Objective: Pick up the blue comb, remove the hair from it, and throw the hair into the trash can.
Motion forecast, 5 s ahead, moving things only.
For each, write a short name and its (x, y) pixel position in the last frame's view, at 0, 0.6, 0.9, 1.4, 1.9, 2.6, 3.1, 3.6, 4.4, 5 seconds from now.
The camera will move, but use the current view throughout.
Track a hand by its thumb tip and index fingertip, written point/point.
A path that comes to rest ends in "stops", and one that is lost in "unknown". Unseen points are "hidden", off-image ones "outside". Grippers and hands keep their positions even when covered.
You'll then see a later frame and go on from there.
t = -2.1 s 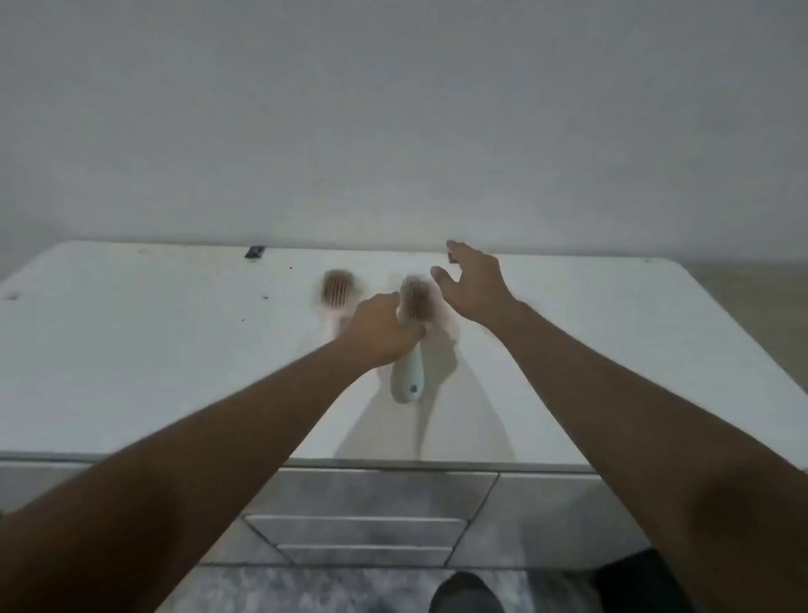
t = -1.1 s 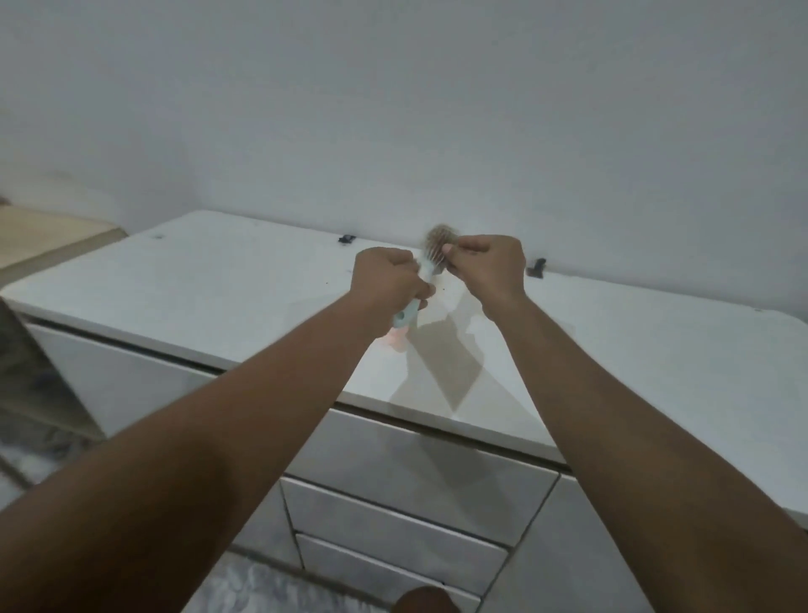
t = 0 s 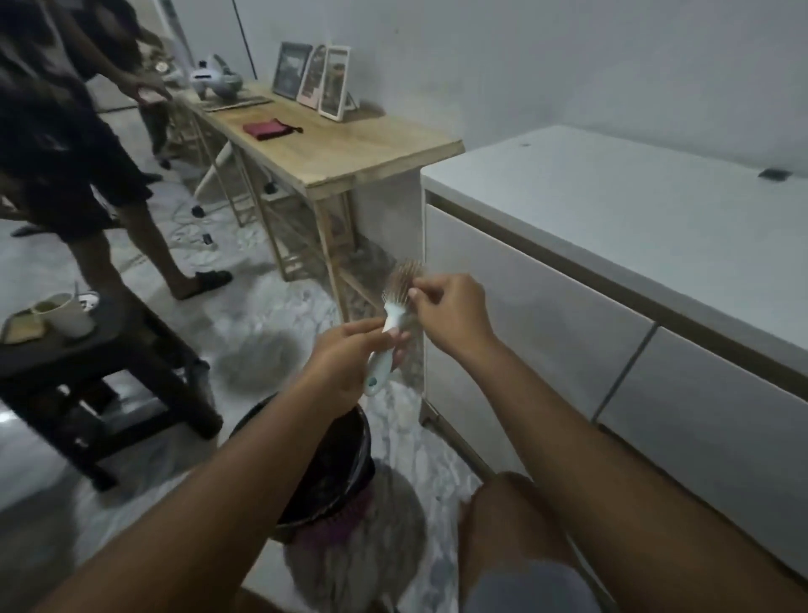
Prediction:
light blue hairbrush: (391, 322) (278, 441) (266, 455) (243, 462) (217, 450) (254, 464) (244, 467) (258, 460) (255, 459) (273, 464)
clump of brown hair: (401, 282) (280, 401) (268, 419) (260, 429) (247, 429) hidden hidden hidden hidden hidden
left hand: (397, 340)/(401, 326) (279, 455)/(281, 436) (268, 466)/(265, 447) (244, 471)/(240, 457) (224, 463)/(225, 443) (256, 475)/(253, 456) (247, 477)/(245, 459) (261, 474)/(255, 452) (258, 475)/(251, 450) (274, 486)/(268, 459)
right hand: (413, 292)/(414, 286) (289, 426)/(291, 404) (285, 431)/(282, 428) (302, 424)/(299, 429) (340, 451)/(343, 449) (263, 415)/(263, 420) (289, 422)/(293, 424) (262, 427)/(262, 413) (277, 426)/(281, 397) (279, 399)/(272, 396)

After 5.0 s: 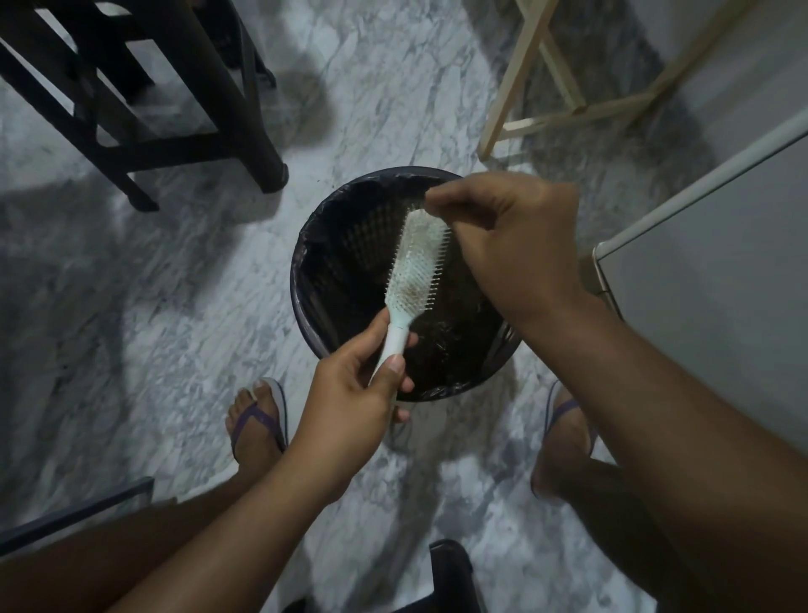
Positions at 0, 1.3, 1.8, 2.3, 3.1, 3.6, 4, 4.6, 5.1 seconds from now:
light blue hairbrush: (401, 317) (375, 308) (378, 298) (395, 297) (398, 295) (403, 298) (379, 301) (372, 316) (413, 323)
left hand: (398, 358)/(391, 303) (383, 336)/(384, 306) (387, 342)/(388, 294) (399, 347)/(401, 292) (400, 347)/(409, 296) (401, 353)/(408, 299) (383, 346)/(385, 297) (379, 352)/(387, 316) (407, 370)/(416, 320)
right hand: (452, 198)/(439, 184) (425, 159)/(437, 139) (402, 253)/(413, 199) (400, 242)/(400, 239) (421, 225)/(426, 231) (468, 159)/(475, 182) (470, 162)/(473, 176) (439, 258)/(440, 235) (422, 222)/(423, 211)

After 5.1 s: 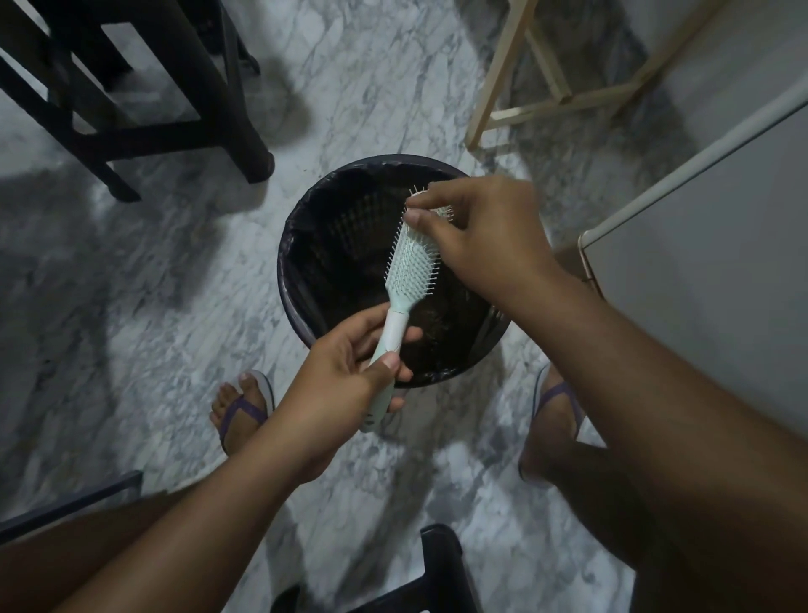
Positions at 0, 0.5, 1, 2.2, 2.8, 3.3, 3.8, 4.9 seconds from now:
light blue hairbrush: (400, 308) (413, 311) (429, 327) (387, 297) (398, 298) (389, 294) (381, 298) (417, 303)
left hand: (395, 355)/(403, 306) (408, 362)/(416, 311) (411, 378)/(430, 349) (391, 351)/(401, 309) (397, 357)/(409, 314) (396, 348)/(409, 310) (390, 347)/(396, 302) (416, 365)/(430, 315)
right hand: (407, 208)/(409, 196) (390, 215)/(411, 173) (439, 195)/(438, 187) (388, 218)/(409, 194) (416, 194)/(423, 178) (497, 112)/(484, 129) (373, 250)/(389, 236) (462, 132)/(458, 176)

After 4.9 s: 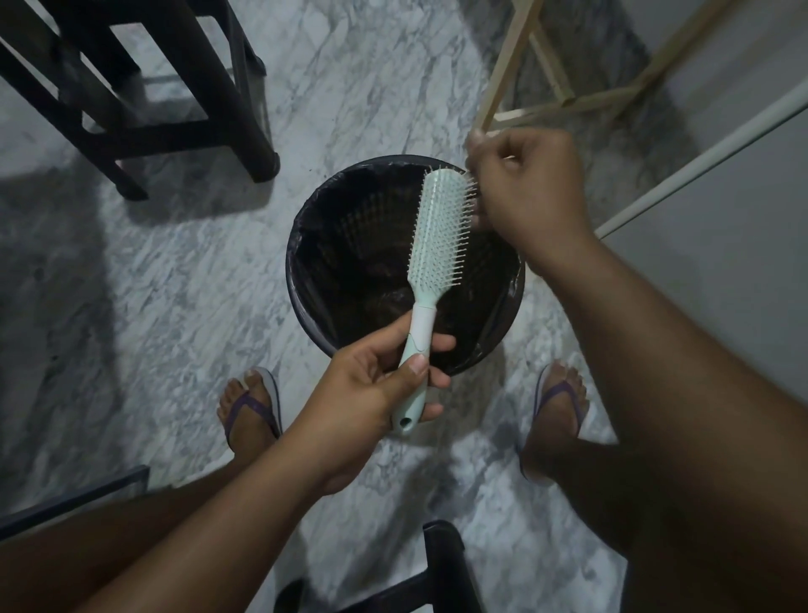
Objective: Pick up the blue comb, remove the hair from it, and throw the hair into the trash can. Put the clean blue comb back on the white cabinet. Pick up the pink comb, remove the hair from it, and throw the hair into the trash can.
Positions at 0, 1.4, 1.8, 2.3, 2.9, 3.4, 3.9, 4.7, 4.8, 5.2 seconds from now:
light blue hairbrush: (425, 300) (419, 292) (436, 281) (411, 302) (802, 85) hidden hidden hidden hidden hidden
left hand: (425, 360)/(438, 312) (424, 347)/(438, 310) (438, 333)/(455, 295) (413, 360)/(424, 341) outside unknown
right hand: (470, 134)/(465, 177) (522, 133)/(508, 143) (434, 204)/(434, 180) (425, 213)/(426, 199) outside unknown

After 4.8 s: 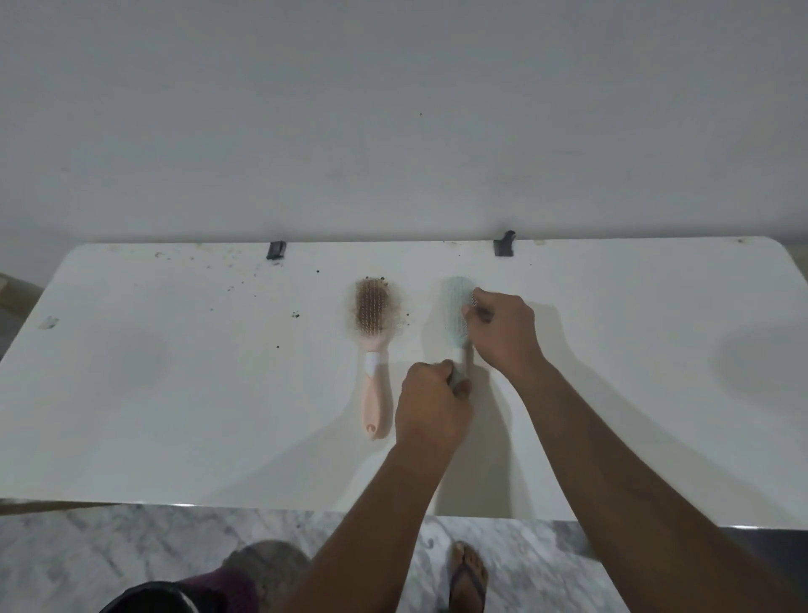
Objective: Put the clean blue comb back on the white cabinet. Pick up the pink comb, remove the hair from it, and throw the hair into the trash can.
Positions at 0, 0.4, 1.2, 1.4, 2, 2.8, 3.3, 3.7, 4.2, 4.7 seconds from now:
pink hairbrush: (374, 356) (372, 353) (378, 354) (370, 354) (190, 444) outside outside outside outside outside
clump of brown hair: (374, 305) (373, 301) (374, 302) (362, 299) (176, 376) outside outside outside outside outside
left hand: (462, 380)/(454, 394) (372, 329)/(366, 328) (378, 385)/(367, 386) (376, 392)/(365, 378) (154, 510)/(176, 483) outside outside outside outside outside
right hand: (470, 310)/(479, 324) (445, 278)/(453, 260) (374, 324)/(377, 334) (360, 320)/(366, 302) (142, 420)/(152, 389) outside outside outside outside outside

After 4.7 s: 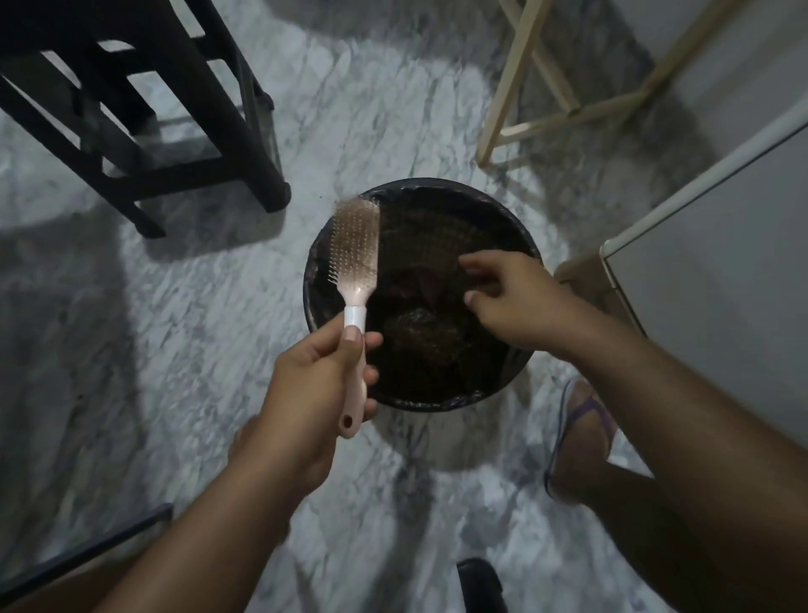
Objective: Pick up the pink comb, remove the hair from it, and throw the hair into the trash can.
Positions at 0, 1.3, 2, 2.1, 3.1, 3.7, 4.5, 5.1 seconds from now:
pink hairbrush: (355, 313) (388, 334) (367, 327) (371, 325) (366, 329) (387, 327) (377, 338) (377, 330)
left hand: (356, 328)/(372, 310) (387, 354)/(392, 325) (370, 347)/(381, 323) (373, 344)/(383, 321) (371, 346)/(380, 324) (387, 351)/(394, 319) (381, 358)/(381, 326) (382, 352)/(382, 320)
right hand: (460, 294)/(457, 263) (413, 266)/(429, 210) (501, 243)/(480, 247) (489, 283)/(482, 272) (528, 168)/(514, 183) (433, 290)/(418, 236) (447, 221)/(443, 239) (487, 294)/(476, 281)

